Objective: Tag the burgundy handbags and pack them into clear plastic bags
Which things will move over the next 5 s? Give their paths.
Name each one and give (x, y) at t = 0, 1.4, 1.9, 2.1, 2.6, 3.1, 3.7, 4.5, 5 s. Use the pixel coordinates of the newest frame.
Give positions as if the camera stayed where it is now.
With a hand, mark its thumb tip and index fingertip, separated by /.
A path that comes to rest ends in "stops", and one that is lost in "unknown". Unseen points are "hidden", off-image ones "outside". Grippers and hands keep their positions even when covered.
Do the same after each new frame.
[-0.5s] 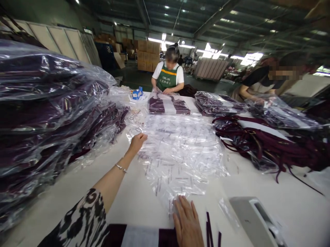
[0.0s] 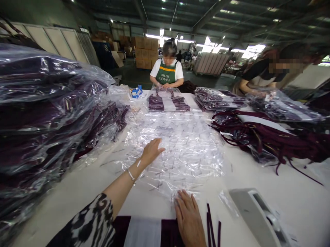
clear plastic bag: (168, 168) outside outside outside outside hidden outside outside (139, 171)
right hand: (177, 207)/(175, 199) outside outside outside outside/(263, 233) unknown

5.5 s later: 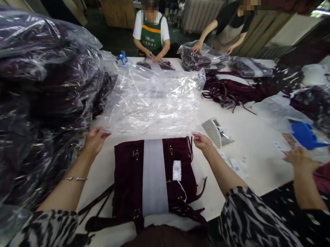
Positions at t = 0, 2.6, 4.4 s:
clear plastic bag: (154, 102) (150, 122) (159, 172)
burgundy handbag with white paper band: (155, 177) (153, 169) (159, 175)
left hand: (107, 123)/(104, 128) (113, 146)/(115, 142) unknown
right hand: (194, 124)/(194, 128) (186, 140)/(186, 142) (203, 225)/(206, 225)

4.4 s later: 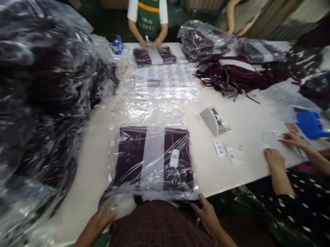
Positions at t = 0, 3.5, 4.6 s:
burgundy handbag with white paper band: (154, 159) (159, 129) (158, 132)
right hand: (191, 200)/(195, 200) (159, 148)/(160, 136) (166, 195)/(162, 177)

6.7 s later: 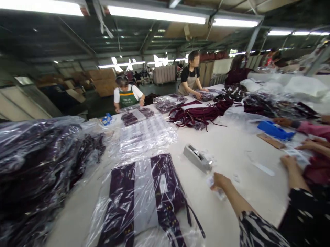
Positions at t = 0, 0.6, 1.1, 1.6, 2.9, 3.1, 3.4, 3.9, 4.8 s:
white barcode label sheet: (212, 182) (218, 186) (198, 186) outside (104, 225) (101, 218) (102, 217) (106, 228) (107, 223)
right hand: (214, 186)/(214, 177) (216, 178)/(217, 176) (199, 183)/(199, 186) (141, 231)/(147, 239) (107, 224)/(110, 224) (111, 217)/(114, 211) (106, 217)/(110, 223) (109, 230)/(115, 224) (106, 218)/(116, 214)

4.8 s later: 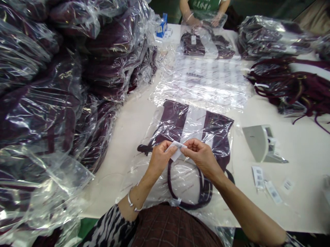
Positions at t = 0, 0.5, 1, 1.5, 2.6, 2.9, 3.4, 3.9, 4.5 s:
white barcode label sheet: (176, 150) (170, 152) (175, 147) (174, 149) (173, 156) (171, 153) (170, 150) (169, 146) (166, 151)
left hand: (176, 147)/(175, 149) (175, 145)/(172, 153) (167, 137)/(173, 141) (176, 149)/(170, 148) (173, 149)/(174, 154) (170, 149)/(168, 152) (171, 144)/(169, 148) (170, 141)/(169, 144) (168, 142)/(169, 143)
right hand: (180, 148)/(184, 148) (185, 152)/(183, 148) (185, 152)/(182, 151) (180, 150)/(180, 152) (180, 153)/(177, 153) (187, 147)/(185, 144) (179, 135)/(177, 140) (175, 134)/(174, 139) (181, 124)/(182, 127)

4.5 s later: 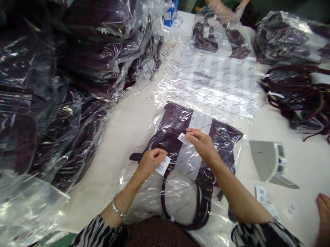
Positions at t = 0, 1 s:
white barcode label sheet: (163, 165) (165, 158)
small barcode sticker: (183, 138) (178, 154)
right hand: (185, 136)/(185, 139) (185, 151)/(181, 154)

